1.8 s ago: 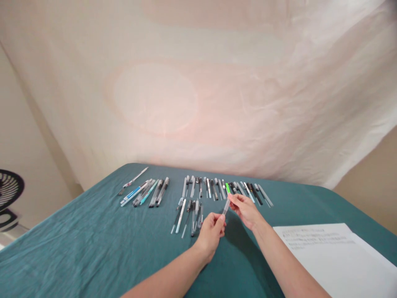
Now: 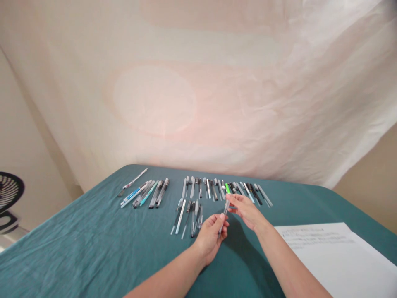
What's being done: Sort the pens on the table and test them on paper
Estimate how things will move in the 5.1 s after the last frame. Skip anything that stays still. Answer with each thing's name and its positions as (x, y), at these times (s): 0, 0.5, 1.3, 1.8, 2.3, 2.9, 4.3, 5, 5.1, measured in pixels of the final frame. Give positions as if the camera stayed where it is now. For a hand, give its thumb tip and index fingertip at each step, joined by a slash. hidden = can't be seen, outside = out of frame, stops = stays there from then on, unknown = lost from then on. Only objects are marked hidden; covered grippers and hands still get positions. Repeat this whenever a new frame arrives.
clear pen barrel: (223, 217) (225, 217) (223, 218) (224, 221) (224, 223) (222, 221) (223, 222) (222, 224) (218, 227)
translucent pen grip section: (227, 204) (228, 204) (227, 204) (232, 196) (241, 191) (206, 209) stops
right hand: (229, 196)/(227, 199) (230, 196)/(228, 199) (228, 196)/(228, 199) (236, 190)/(232, 188) (243, 188)/(240, 187) (204, 203)/(207, 202) (231, 194)/(230, 194) (212, 208)/(213, 215) (218, 203)/(216, 210)

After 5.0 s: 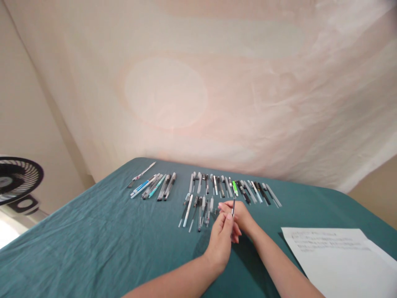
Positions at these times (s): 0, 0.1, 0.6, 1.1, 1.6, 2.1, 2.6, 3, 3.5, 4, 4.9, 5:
clear pen barrel: (233, 220) (228, 223) (240, 224) (233, 218) (220, 213) (221, 217) (218, 215) stops
black ink refill: (234, 206) (229, 205) (243, 194) (232, 203) (223, 211) (214, 219) (214, 219) (214, 219) (214, 219) (214, 219) hidden hidden
frosted gray pen: hidden hidden hidden hidden hidden hidden hidden (151, 182) (151, 182) (191, 173) (233, 232) (232, 233)
clear pen cap: hidden hidden hidden hidden hidden hidden hidden hidden hidden (198, 166) (232, 206) (233, 208)
left hand: (231, 214)/(237, 222) (227, 212)/(234, 219) (239, 220)/(244, 228) (232, 214)/(238, 220) (217, 200)/(222, 202) (190, 179)/(189, 175) (158, 186)/(156, 183) (157, 188)/(155, 186) (160, 189)/(156, 185) (189, 179)/(191, 181) (236, 208)/(241, 217) (236, 208)/(241, 217)
right hand: (221, 204)/(221, 211) (227, 200)/(224, 207) (246, 187)/(243, 187) (220, 205)/(219, 207) (222, 206)/(218, 209) (218, 212)/(221, 211) (219, 208)/(220, 213) (222, 204)/(222, 211) (223, 204)/(222, 211) (225, 202)/(223, 207) (232, 203)/(229, 210) (233, 202)/(231, 211)

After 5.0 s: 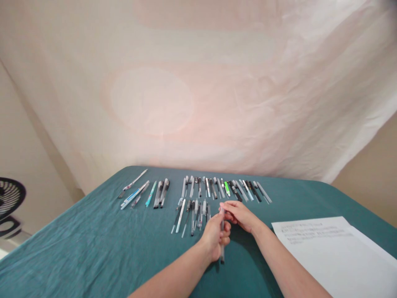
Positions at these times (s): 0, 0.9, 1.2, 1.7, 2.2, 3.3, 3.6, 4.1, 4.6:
frosted gray pen: (222, 234) (220, 235) (223, 235) (220, 238) (225, 243) (224, 241) (223, 240) (210, 203) (208, 193)
clear pen cap: (222, 209) (222, 208) (220, 208) (219, 209) (222, 202) (215, 205) (214, 206) hidden hidden
left hand: (225, 209)/(230, 217) (223, 208)/(227, 217) (223, 210)/(226, 215) (222, 210)/(224, 218) (226, 217)/(231, 218) (223, 215)/(229, 218) (223, 213)/(228, 217) (200, 190)/(200, 189) (209, 196)/(212, 191)
right hand: (222, 203)/(221, 212) (221, 203)/(219, 210) (220, 204)/(219, 211) (219, 205)/(222, 214) (223, 198)/(221, 201) (216, 207)/(215, 203) (217, 204)/(217, 201) (220, 208)/(220, 222) (222, 204)/(223, 213)

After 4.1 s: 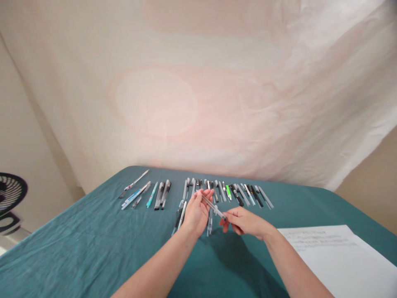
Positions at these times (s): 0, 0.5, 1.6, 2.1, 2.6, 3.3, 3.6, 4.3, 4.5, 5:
frosted gray pen: (213, 207) (210, 196) (207, 197) (207, 196) (206, 195) (206, 196) (206, 196) (206, 197) (207, 196) (203, 191)
left hand: (203, 193)/(203, 192) (212, 199)/(214, 195) (215, 202)/(216, 201) (215, 203)/(217, 202) (214, 202)/(216, 201) (214, 202)/(215, 200) (214, 202)/(216, 201) (213, 202)/(215, 202) (213, 202)/(215, 202) (208, 197)/(210, 197)
right hand: (223, 213)/(222, 226) (225, 208)/(225, 218) (223, 206)/(220, 216) (223, 206)/(222, 215) (224, 203)/(220, 216) (223, 204)/(220, 215) (222, 206)/(220, 215) (223, 214)/(222, 216) (223, 215)/(220, 216) (227, 223)/(229, 228)

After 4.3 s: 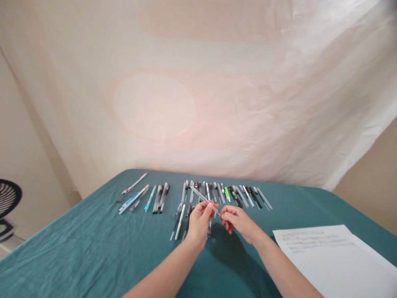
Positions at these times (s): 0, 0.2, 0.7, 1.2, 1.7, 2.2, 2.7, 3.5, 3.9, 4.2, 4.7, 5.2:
frosted gray pen: (205, 199) (205, 199) (201, 194) (195, 190) (214, 212) (221, 223) (225, 228) (223, 228) (224, 229) (224, 233) (224, 233) (220, 229)
black ink refill: hidden (217, 213) (216, 214) (228, 225) (223, 233) (223, 233) (223, 233) (223, 233) (223, 233) hidden hidden hidden
left hand: (212, 205)/(214, 204) (212, 205)/(214, 204) (207, 200)/(209, 200) (200, 195)/(203, 196) (218, 214)/(216, 207) (226, 235)/(224, 216) (223, 232)/(224, 230) (205, 210)/(201, 208) (170, 199)/(166, 198) (152, 201)/(149, 197) (157, 200)/(154, 196) (153, 201)/(150, 197)
right hand: (222, 217)/(221, 219) (222, 218)/(219, 219) (225, 226)/(228, 231) (240, 239)/(246, 247) (226, 224)/(229, 227) (223, 219)/(226, 227) (226, 219)/(231, 227) (222, 217)/(221, 217) (219, 213)/(216, 210) (214, 218)/(213, 220) (216, 217)/(215, 216) (219, 223)/(220, 217)

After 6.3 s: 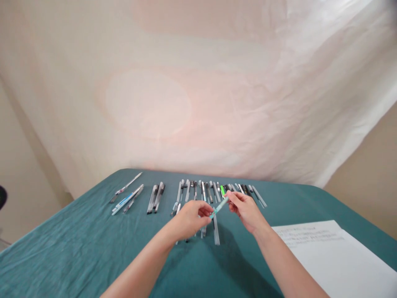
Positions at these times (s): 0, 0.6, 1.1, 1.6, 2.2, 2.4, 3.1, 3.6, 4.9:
teal pen: (218, 209) (218, 221) (222, 229) (221, 229) (220, 229) (220, 228) (220, 231) (223, 230) (223, 236)
left hand: (211, 218)/(215, 215) (222, 212)/(226, 221) (223, 218)/(230, 225) (223, 219)/(229, 226) (222, 218)/(228, 225) (221, 218)/(228, 225) (222, 218)/(228, 227) (224, 221)/(231, 229) (225, 223)/(231, 228)
right hand: (229, 193)/(226, 198) (227, 197)/(222, 201) (225, 199)/(227, 209) (224, 202)/(225, 208) (225, 201)/(222, 205) (226, 198)/(220, 201) (222, 204)/(223, 210) (230, 198)/(225, 198) (223, 205)/(225, 210)

